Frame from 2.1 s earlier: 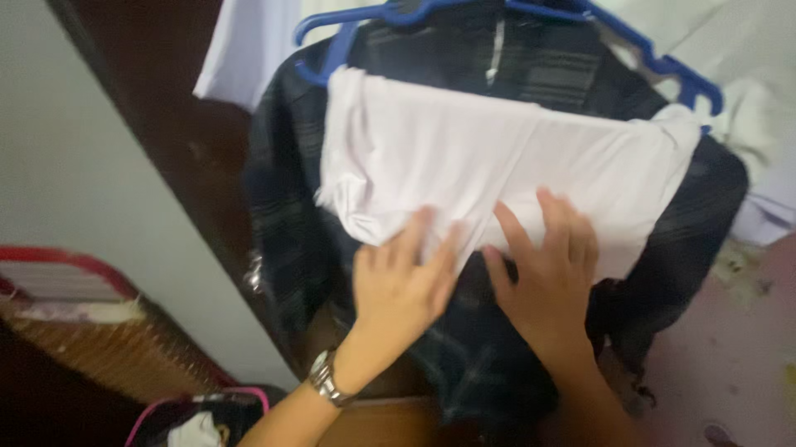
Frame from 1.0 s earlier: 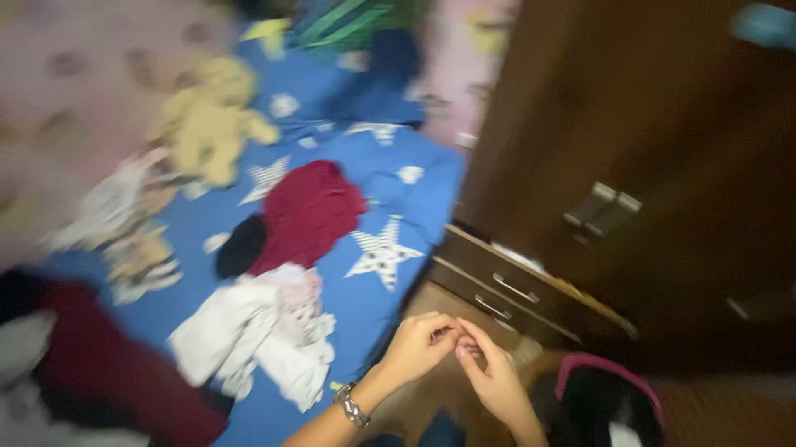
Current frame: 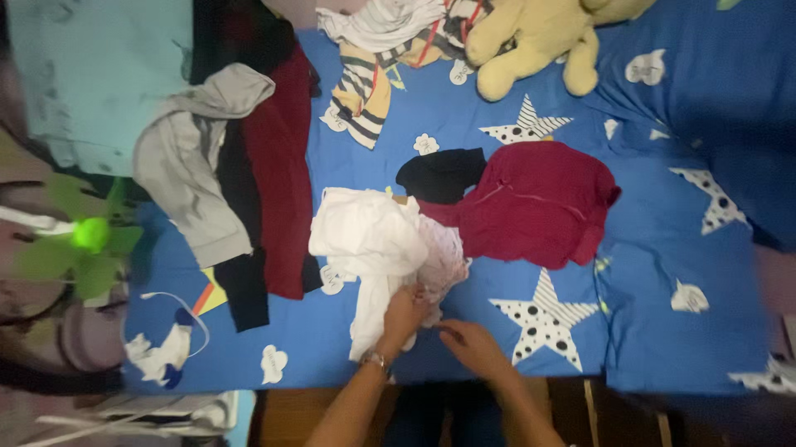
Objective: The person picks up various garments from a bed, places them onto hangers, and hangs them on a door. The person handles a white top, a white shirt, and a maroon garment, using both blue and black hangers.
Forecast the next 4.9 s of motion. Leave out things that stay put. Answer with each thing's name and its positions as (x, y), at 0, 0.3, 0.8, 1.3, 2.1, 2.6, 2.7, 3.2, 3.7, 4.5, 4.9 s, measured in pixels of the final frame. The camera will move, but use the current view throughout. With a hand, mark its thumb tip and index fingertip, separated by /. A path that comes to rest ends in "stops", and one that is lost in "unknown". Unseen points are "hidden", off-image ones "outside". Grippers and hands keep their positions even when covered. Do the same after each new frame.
pink floral garment: (437, 267) (437, 267) (377, 277) (453, 265) (417, 313) (375, 370) (372, 375) (371, 340) (402, 304) (437, 323) (423, 319)
white camisole top: (442, 238) (442, 238) (442, 238) (418, 258) (382, 287) (452, 254) stops
white shorts with brown label: (367, 242) (363, 238) (346, 239) (346, 268) (371, 243) stops
left hand: (428, 303)/(424, 289) (428, 264)/(404, 228) (342, 271)/(331, 259) (332, 304)/(303, 302) (402, 348)/(380, 334) (359, 432)/(355, 413) (355, 437)/(357, 417) (326, 399)/(323, 388) (320, 383)/(315, 364) (359, 364)/(362, 343) (367, 380)/(375, 372)
right hand: (442, 337)/(439, 327) (436, 292)/(433, 284) (422, 268)/(425, 262) (506, 273)/(493, 273) (396, 330)/(394, 318) (343, 414)/(327, 413) (344, 436)/(315, 422) (360, 330)/(361, 335) (419, 272)/(426, 271) (500, 280)/(495, 272) (495, 295)/(486, 289)

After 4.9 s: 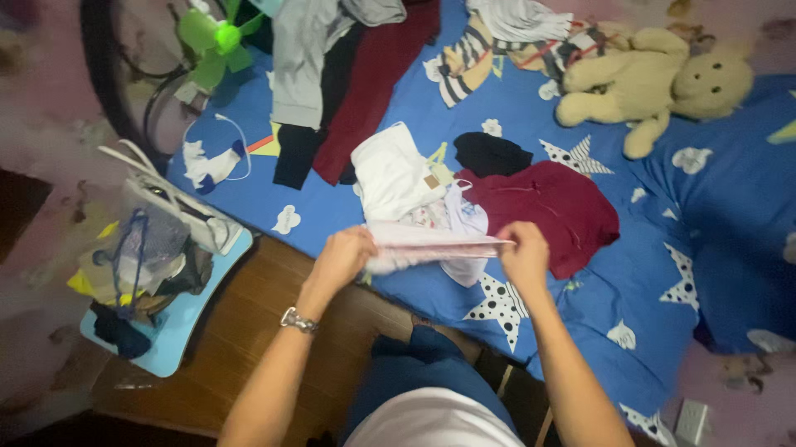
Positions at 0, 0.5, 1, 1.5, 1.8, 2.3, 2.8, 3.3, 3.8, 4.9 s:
pink floral garment: (425, 246) (436, 243) (448, 260) (516, 254) (530, 257) (531, 262) (516, 275) stops
white camisole top: (465, 226) (465, 226) (465, 226) (465, 226) (465, 226) (478, 236) (484, 238) (528, 204) (535, 208) (558, 257)
left hand: (364, 253)/(374, 251) (381, 246)/(386, 192) (414, 228)/(426, 206) (525, 259)/(549, 249) (489, 250)/(493, 234) (476, 229)/(477, 219) (489, 241)/(482, 238) (520, 189)/(531, 173) (539, 232)/(550, 215) (482, 281)/(477, 270)
right hand: (507, 242)/(503, 232) (490, 279)/(492, 237) (509, 289)/(499, 269) (558, 267)/(556, 262) (593, 259)/(592, 255) (537, 265)/(539, 262) (511, 274)/(512, 271) (533, 228)/(538, 224) (567, 227)/(552, 222) (639, 252)/(621, 245)

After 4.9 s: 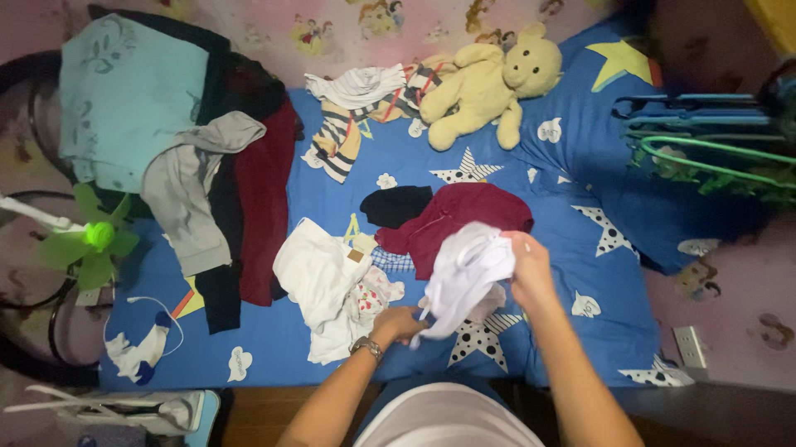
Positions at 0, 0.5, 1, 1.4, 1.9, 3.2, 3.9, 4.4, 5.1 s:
white camisole top: (468, 271) (453, 275) (474, 266) (487, 270) (480, 280) (503, 307) (547, 232) (594, 229) (495, 239)
light blue plastic hanger: (699, 104) (699, 104) (699, 104) (699, 104) (699, 104) (699, 104) (699, 104) (678, 126) (621, 26)
left hand: (424, 324)/(418, 316) (428, 282)/(414, 264) (407, 261)/(413, 249) (400, 243)/(401, 227) (395, 212)/(391, 191) (529, 260)/(533, 235) (607, 172)/(610, 154) (646, 169)/(651, 159) (518, 174)/(527, 165)
right hand: (515, 236)/(501, 237) (476, 273)/(482, 244) (546, 256)/(563, 253) (605, 256)/(591, 258) (655, 262)/(641, 238) (535, 248)/(534, 247) (705, 114)/(704, 115) (765, 73)/(779, 70) outside

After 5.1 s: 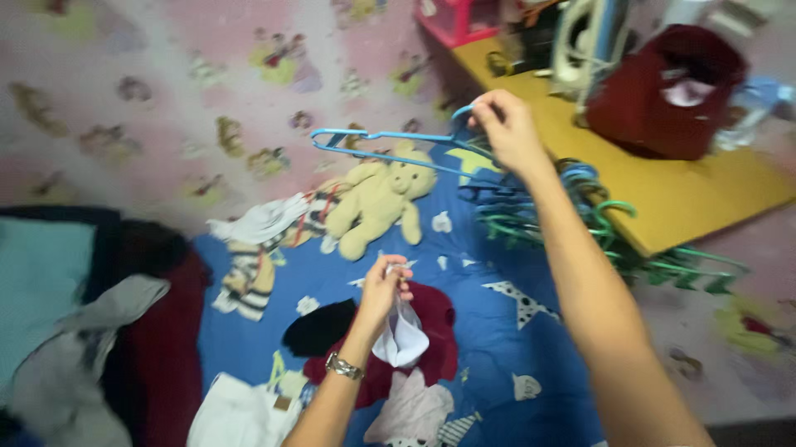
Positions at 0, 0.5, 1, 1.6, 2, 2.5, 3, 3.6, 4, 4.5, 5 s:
white camisole top: (400, 335) (302, 350) (247, 430) (266, 406) (298, 411) (309, 416) (310, 420) (333, 416) (332, 413) (333, 420) (330, 405)
light blue plastic hanger: (429, 149) (359, 247) (366, 304) (323, 336) (259, 351) (264, 373) (306, 371) (320, 386) (331, 375) (339, 374) (327, 356)
left hand: (399, 271)/(405, 261) (281, 311)/(284, 278) (236, 348)/(222, 311) (277, 336)/(253, 296) (303, 350)/(287, 299) (290, 347)/(276, 297) (309, 338)/(304, 333) (314, 361)/(327, 333) (330, 363)/(325, 341) (330, 358)/(325, 352) (293, 356)/(299, 338)
right hand: (477, 107)/(474, 112) (410, 179)/(409, 188) (384, 237)/(384, 245) (324, 298)/(324, 300) (314, 318)/(307, 322) (304, 369)/(300, 340) (295, 379)/(293, 370) (303, 350)/(294, 339) (306, 345)/(309, 340) (316, 339)/(319, 334) (333, 321)/(336, 322)

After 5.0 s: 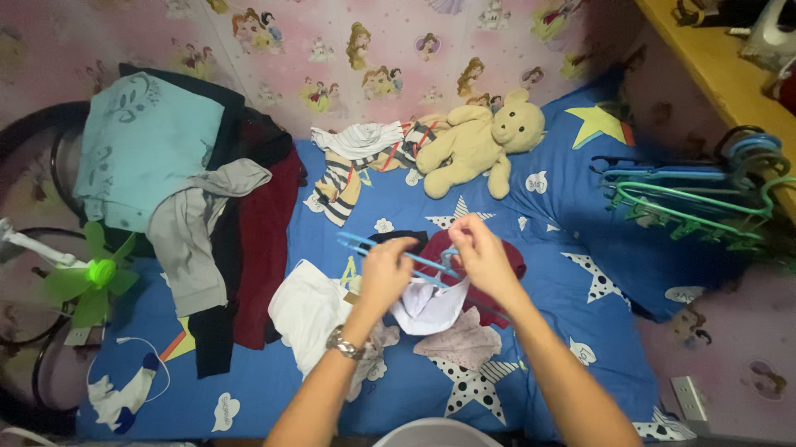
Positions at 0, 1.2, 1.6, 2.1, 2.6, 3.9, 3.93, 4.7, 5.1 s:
white camisole top: (430, 305) (420, 269) (421, 280) (435, 296) (375, 272) (221, 371) (211, 377) outside outside
light blue plastic hanger: (425, 267) (430, 222) (433, 212) (421, 212) (359, 211) (128, 347) (113, 365) outside hidden
left hand: (404, 256)/(411, 242) (367, 228)/(361, 220) (373, 217)/(366, 209) (419, 310)/(420, 285) (336, 268)/(332, 259) outside outside unknown
right hand: (451, 233)/(452, 236) (508, 216)/(506, 203) (494, 216)/(497, 199) (480, 204)/(483, 196) (428, 196)/(426, 187) (163, 266)/(157, 260) (149, 279)/(144, 273) outside unknown

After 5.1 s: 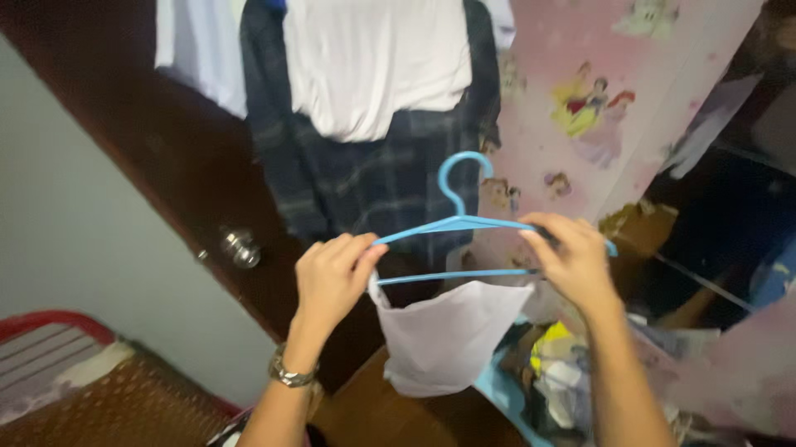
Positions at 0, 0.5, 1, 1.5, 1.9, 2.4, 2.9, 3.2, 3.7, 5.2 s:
white camisole top: (445, 335) (480, 303) (470, 275) (474, 237) (467, 260) (465, 232) (449, 234) (444, 252) (448, 210) (416, 212)
light blue plastic hanger: (460, 241) (474, 202) (450, 152) (429, 74) (440, 82) (430, 68) (420, 74) stops
left hand: (384, 246)/(374, 241) (404, 213)/(390, 217) (443, 162)/(440, 135) (466, 147)/(456, 145) (441, 70)/(435, 56) (410, 149)/(409, 129) (375, 189)/(367, 203) (383, 219)/(377, 215) (401, 205)/(382, 192) (387, 259)/(384, 257)
right hand: (524, 232)/(528, 219) (479, 189)/(485, 174) (456, 120)/(464, 112) (458, 33)/(460, 37) (463, 49)/(459, 68) (495, 80)/(498, 56) (510, 160)/(511, 161) (488, 197)/(484, 190) (482, 207)/(474, 195) (468, 235)/(464, 227)

